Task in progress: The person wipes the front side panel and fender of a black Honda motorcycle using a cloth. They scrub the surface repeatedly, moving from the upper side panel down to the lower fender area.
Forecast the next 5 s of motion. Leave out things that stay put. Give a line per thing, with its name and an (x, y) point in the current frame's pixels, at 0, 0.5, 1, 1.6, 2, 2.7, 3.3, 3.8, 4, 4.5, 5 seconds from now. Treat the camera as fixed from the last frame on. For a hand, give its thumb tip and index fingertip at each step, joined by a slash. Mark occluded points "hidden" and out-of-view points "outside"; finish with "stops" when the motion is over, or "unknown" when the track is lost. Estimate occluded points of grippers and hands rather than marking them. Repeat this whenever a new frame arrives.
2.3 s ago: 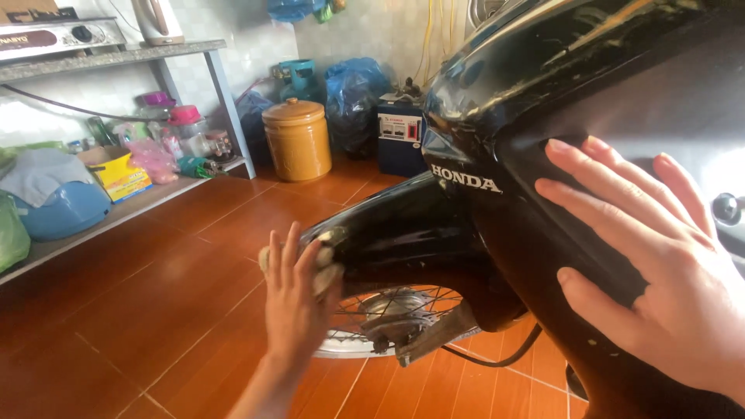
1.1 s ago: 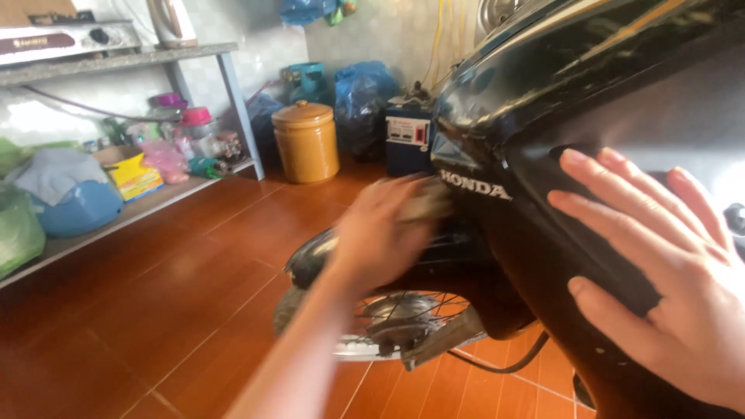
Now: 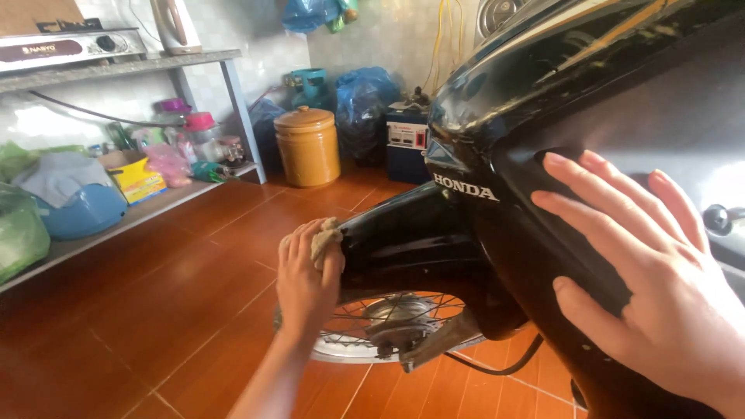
beige cleaning cloth: (319, 241) (316, 257) (339, 260) (418, 258) (388, 201) (331, 222) (313, 231) (345, 227) (387, 221) (362, 234) (329, 241)
left hand: (339, 246)/(339, 226) (344, 266)/(340, 234) (380, 274)/(386, 241) (458, 291)/(468, 244) (407, 208)/(405, 183) (349, 228)/(364, 207) (346, 225)/(360, 221) (376, 231)/(375, 208) (406, 236)/(399, 201) (380, 249)/(377, 211) (360, 250)/(355, 224)
right hand: (562, 282)/(537, 202) (563, 281)/(539, 202) (560, 282)/(537, 202) (564, 284)/(539, 202) (558, 281)/(533, 204) (561, 277)/(538, 204) (564, 281)/(539, 205) (572, 283)/(548, 205) (576, 283)/(550, 205) stops

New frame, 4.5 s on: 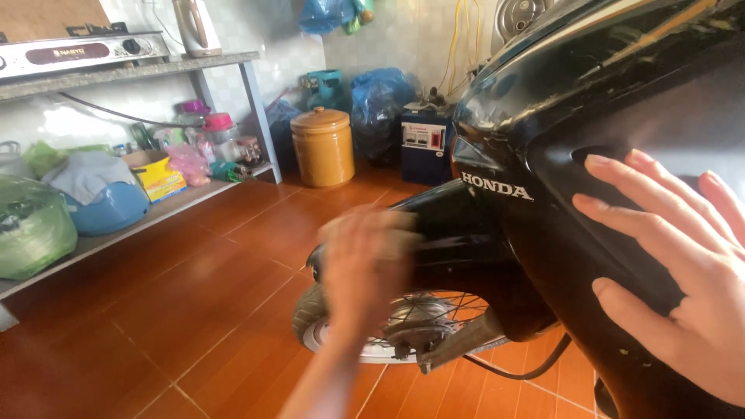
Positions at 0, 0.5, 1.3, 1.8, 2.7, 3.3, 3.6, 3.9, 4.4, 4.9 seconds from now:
beige cleaning cloth: (378, 233) (346, 239) (422, 185) (419, 185) (413, 190) (394, 213) (412, 216) (336, 234) (328, 242) (324, 244)
left hand: (396, 249)/(394, 210) (376, 250)/(371, 223) (444, 200)/(441, 182) (421, 193)/(428, 184) (448, 198)/(446, 176) (403, 223)/(414, 195) (450, 233)/(442, 204) (366, 239)/(367, 221) (358, 249)/(354, 222) (353, 250)/(343, 224)
right hand: (604, 287)/(580, 205) (602, 282)/(578, 204) (595, 283)/(572, 204) (588, 283)/(563, 205) (601, 285)/(575, 204) (609, 289)/(581, 208) (605, 286)/(579, 207) (612, 285)/(583, 207) (615, 286)/(588, 209) (615, 283)/(589, 206)

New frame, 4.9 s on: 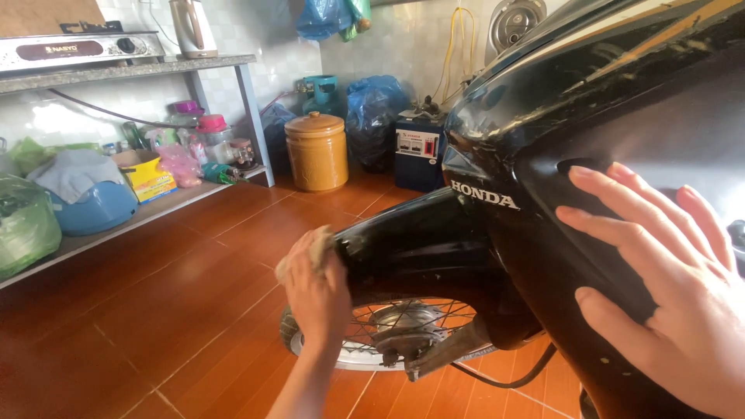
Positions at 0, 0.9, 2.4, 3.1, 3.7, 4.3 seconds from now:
beige cleaning cloth: (311, 250) (432, 286) (377, 218) (378, 211) (399, 208) (385, 210)
left hand: (340, 257)/(330, 231) (474, 324)/(488, 282) (388, 232)/(395, 206) (407, 218)/(411, 208) (431, 218)/(431, 201) (412, 212)/(415, 193)
right hand: (587, 294)/(563, 219) (581, 292)/(557, 216) (577, 292)/(554, 215) (591, 292)/(566, 216) (582, 294)/(608, 198) (618, 221)/(651, 129)

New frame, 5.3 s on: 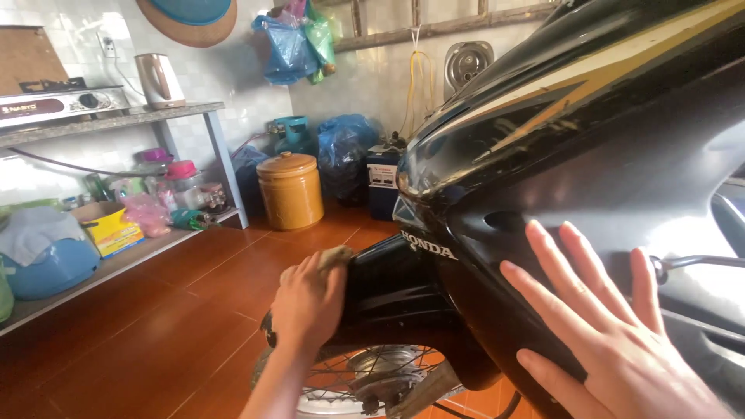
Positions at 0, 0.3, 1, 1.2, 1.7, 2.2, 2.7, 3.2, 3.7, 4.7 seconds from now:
beige cleaning cloth: (326, 262) (336, 274) (364, 254) (342, 264) (331, 269) (334, 265) (330, 268) (317, 280) (313, 276) (300, 282)
left hand: (340, 263)/(351, 250) (347, 287)/(356, 258) (372, 264)/(373, 257) (353, 274)/(364, 252) (341, 278)/(354, 259) (341, 273)/(357, 257) (340, 277)/(354, 255) (322, 288)/(340, 270) (323, 284)/(329, 282) (320, 283)/(330, 264)

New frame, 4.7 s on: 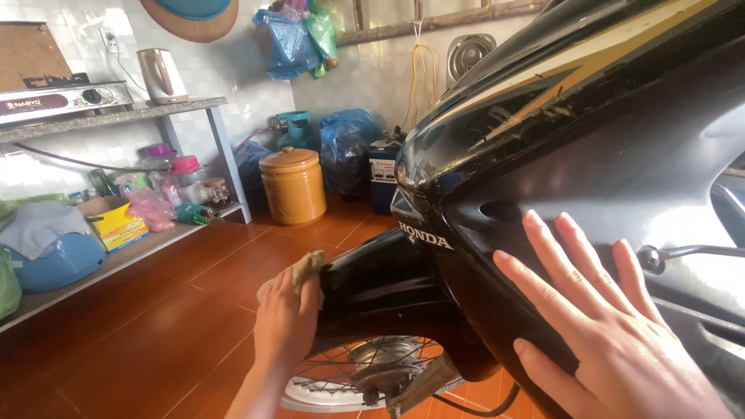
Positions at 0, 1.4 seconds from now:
beige cleaning cloth: (298, 275) (344, 259)
left hand: (317, 275)/(328, 257) (349, 273)/(364, 248)

